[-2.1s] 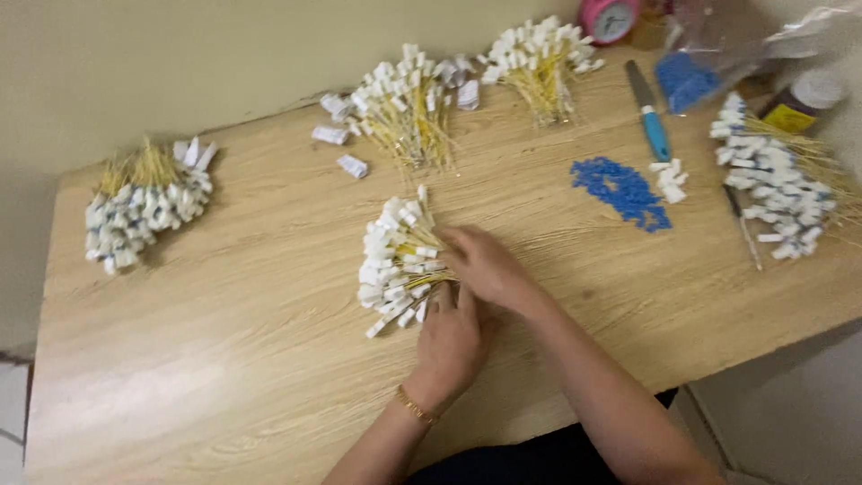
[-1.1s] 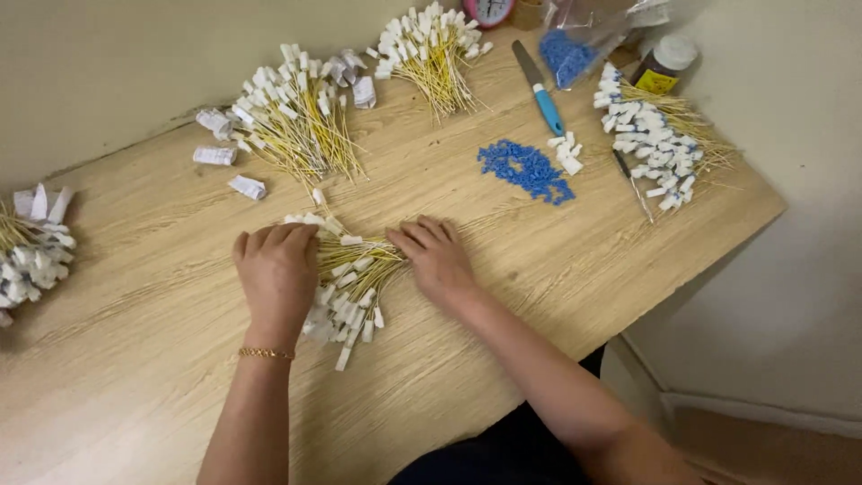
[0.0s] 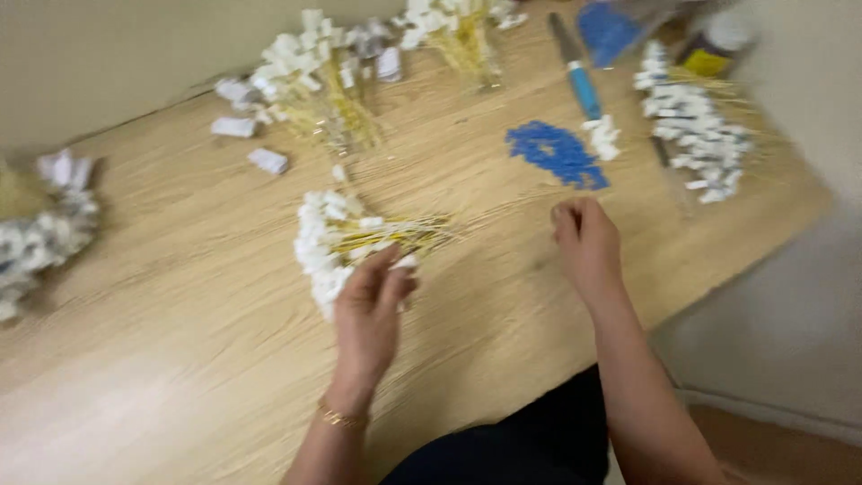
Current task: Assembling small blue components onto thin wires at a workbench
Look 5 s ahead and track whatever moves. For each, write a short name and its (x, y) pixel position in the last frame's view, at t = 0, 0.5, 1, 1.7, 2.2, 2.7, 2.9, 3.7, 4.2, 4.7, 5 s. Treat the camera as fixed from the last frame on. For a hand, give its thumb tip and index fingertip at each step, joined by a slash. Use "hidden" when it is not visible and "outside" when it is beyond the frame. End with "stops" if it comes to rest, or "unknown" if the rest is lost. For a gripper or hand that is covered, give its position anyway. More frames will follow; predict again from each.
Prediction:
yellow wire with white connector: (408, 259) (452, 256) (458, 262) (194, 300) (198, 332) stops
yellow wire with white connector: hidden hidden hidden hidden hidden hidden hidden (400, 246) (439, 242) (446, 245) (451, 250)
left hand: (403, 272)/(399, 250) (440, 278)/(438, 258) (441, 277)/(441, 259) (185, 299)/(176, 297) (265, 325)/(255, 312) (350, 285)/(341, 269) (341, 284)/(334, 267) (385, 263)/(379, 240) (418, 264)/(416, 242) (434, 272)/(429, 250) (440, 274)/(435, 252)
right hand: (563, 212)/(562, 214) (455, 252)/(455, 247) (457, 274)/(453, 256) (578, 198)/(582, 189) (566, 177)/(571, 182) (568, 186)/(576, 191) (557, 197)/(561, 201) (540, 220)/(540, 221) (456, 263)/(452, 254) (446, 252)/(443, 246) (457, 254)/(453, 250)

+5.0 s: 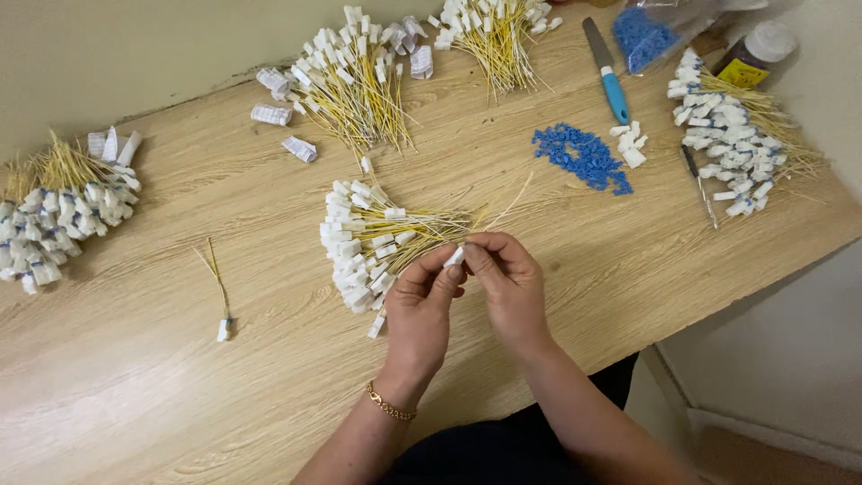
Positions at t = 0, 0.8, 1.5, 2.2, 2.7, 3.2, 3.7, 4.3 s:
yellow wire with white connector: (469, 242) (391, 245) (302, 269) (218, 291) stops
yellow wire with white connector: hidden hidden hidden hidden (447, 244) (452, 248) (450, 249) (338, 235)
left hand: (456, 266)/(453, 245) (375, 257)/(378, 247) (286, 271)/(275, 257) (389, 217)/(392, 202) (447, 260)/(437, 236) (453, 260)/(447, 235) (444, 257)/(443, 238) (324, 237)/(321, 226)
right hand: (474, 247)/(471, 243) (467, 254)/(464, 241) (590, 187)/(596, 186) (578, 186)/(587, 187) (467, 232)/(463, 239) (463, 232)/(461, 239) (464, 251)/(452, 240) (486, 223)/(484, 212)

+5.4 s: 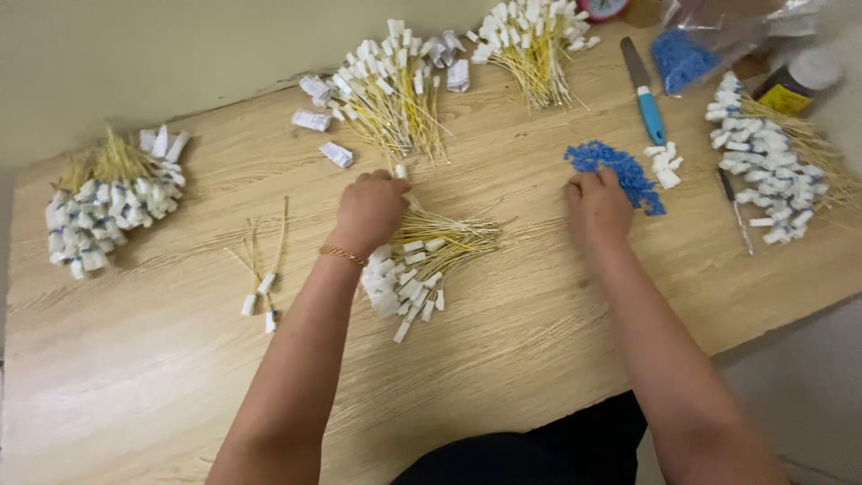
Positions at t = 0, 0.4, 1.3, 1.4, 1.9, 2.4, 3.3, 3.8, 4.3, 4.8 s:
yellow wire with white connector: (408, 202) (423, 196) (486, 239) (487, 238) (498, 242) (502, 253) (375, 225) (322, 245) (276, 263) (276, 263)
left hand: (403, 202)/(409, 197) (396, 193)/(392, 188) (472, 267)/(472, 245) (473, 267)/(475, 248) (467, 257)/(481, 247) (487, 271)/(499, 250) (363, 233)/(370, 212) (297, 264)/(278, 243) (443, 249)/(434, 242) (455, 237)/(460, 233)
right hand: (571, 187)/(576, 184) (586, 207)/(585, 201) (590, 241)/(594, 228) (589, 235)/(591, 232) (501, 259)/(504, 248) (495, 252)/(494, 247) (543, 210)/(547, 197) (577, 191)/(580, 192) (570, 236)/(568, 230) (533, 252)/(530, 243)

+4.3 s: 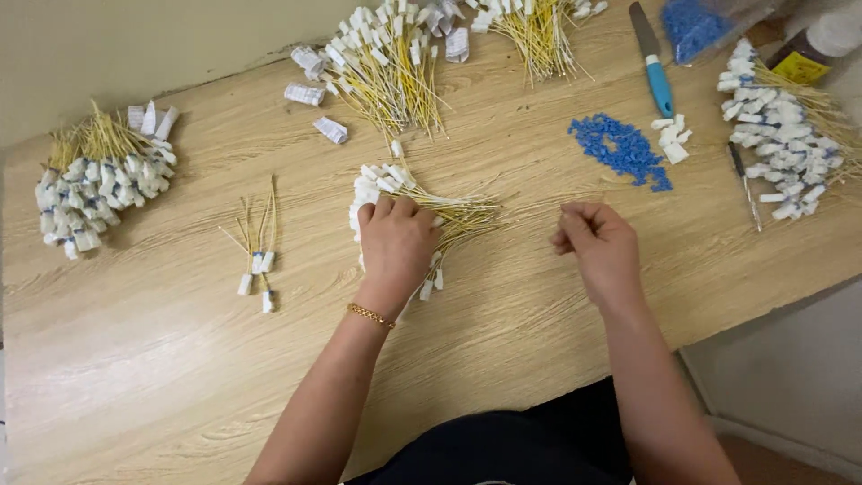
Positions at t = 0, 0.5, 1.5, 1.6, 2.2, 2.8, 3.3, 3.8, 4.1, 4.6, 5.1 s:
yellow wire with white connector: hidden (454, 215) (505, 232) (504, 232) (307, 219) (275, 257) stops
yellow wire with white connector: hidden hidden hidden hidden hidden hidden hidden (452, 256) (497, 270) (479, 250) (466, 234)
small blue clip: hidden hidden (493, 236) (490, 234) (309, 218) hidden hidden hidden hidden hidden hidden
left hand: (437, 231)/(428, 224) (447, 218)/(453, 214) (475, 245)/(483, 230) (474, 246)/(482, 229) (290, 221)/(300, 215) (438, 282)/(434, 268) (433, 271)/(425, 264) (444, 273)/(444, 260) (460, 277)/(466, 267) (450, 262)/(451, 243) (439, 250)/(438, 234)
right hand: (568, 217)/(565, 211) (527, 234)/(525, 224) (510, 241)/(497, 230) (503, 245)/(490, 225) (501, 236)/(520, 193) (591, 218)/(595, 201) (612, 188)/(614, 170) (608, 212)/(601, 195) (589, 224)/(587, 214) (570, 215)/(569, 212) (540, 253)/(541, 247)

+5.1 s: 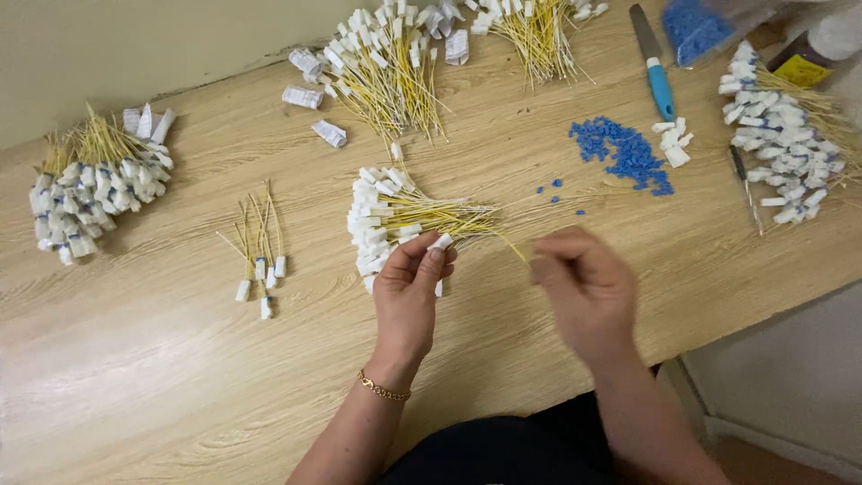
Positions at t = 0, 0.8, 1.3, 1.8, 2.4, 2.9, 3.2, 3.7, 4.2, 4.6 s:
yellow wire with white connector: (465, 236) (488, 244) (482, 252) (473, 250) (331, 220) (286, 242) (264, 252) stops
yellow wire with white connector: hidden hidden hidden hidden hidden hidden hidden hidden (454, 263) (479, 267)
small blue clip: hidden hidden hidden (474, 248) (369, 253) (299, 257) (263, 259) stops
left hand: (437, 252)/(436, 236) (470, 272)/(464, 249) (474, 270)/(470, 249) (461, 267)/(455, 247) (324, 231)/(311, 222) (310, 254)/(298, 239) (411, 242)/(408, 231) (442, 272)/(433, 270) (439, 282)/(434, 270) (479, 280)/(476, 267)
right hand: (539, 256)/(541, 249) (488, 242)/(482, 239) (499, 239)/(487, 239) (489, 251)/(472, 239) (538, 230)/(542, 210) (579, 211)/(590, 211) (594, 227)/(600, 227) (577, 231)/(565, 230) (536, 249)/(525, 244) (497, 262)/(489, 254)

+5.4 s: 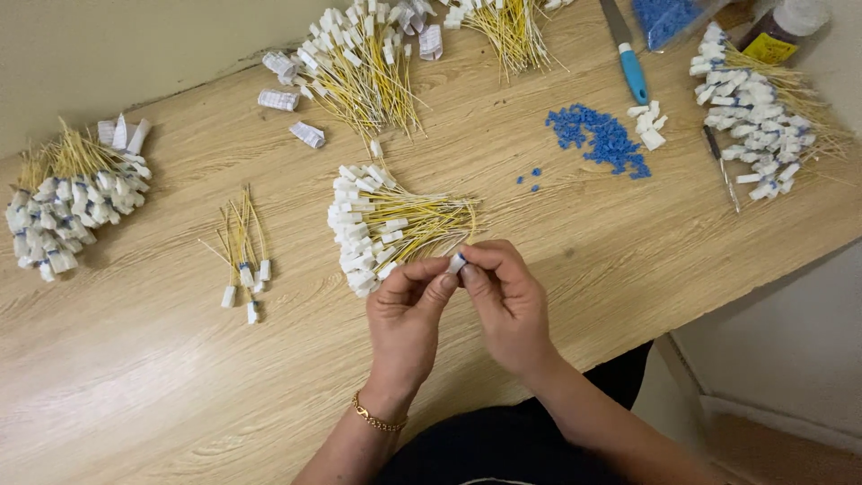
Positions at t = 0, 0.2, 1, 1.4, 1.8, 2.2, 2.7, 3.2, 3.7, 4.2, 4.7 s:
yellow wire with white connector: (465, 251) (461, 248) (244, 269) (231, 272) stops
yellow wire with white connector: hidden hidden hidden hidden hidden (425, 283) (410, 291) (449, 279) (444, 279) (239, 235) (253, 255)
small blue clip: (520, 179) (520, 179) hidden hidden hidden (463, 286) (458, 292) (455, 277) (447, 275) (241, 235) hidden
left hand: (451, 275)/(443, 260) (445, 277)/(437, 263) (242, 275)/(237, 269) (417, 306)/(409, 293) (403, 294)/(403, 293) (410, 302)/(403, 294) (400, 296)/(404, 285) (448, 293)/(440, 279) (442, 290)/(434, 279) (246, 248)/(231, 247) (384, 311)/(373, 302)
right hand: (476, 265)/(465, 254) (463, 271)/(453, 259) (519, 181)/(523, 176) (515, 171)/(523, 170) (497, 248)/(495, 258) (463, 289)/(461, 285) (458, 293)/(449, 287) (467, 279)/(460, 273) (459, 294)/(446, 275) (543, 196)/(547, 184) (541, 185)/(548, 186)

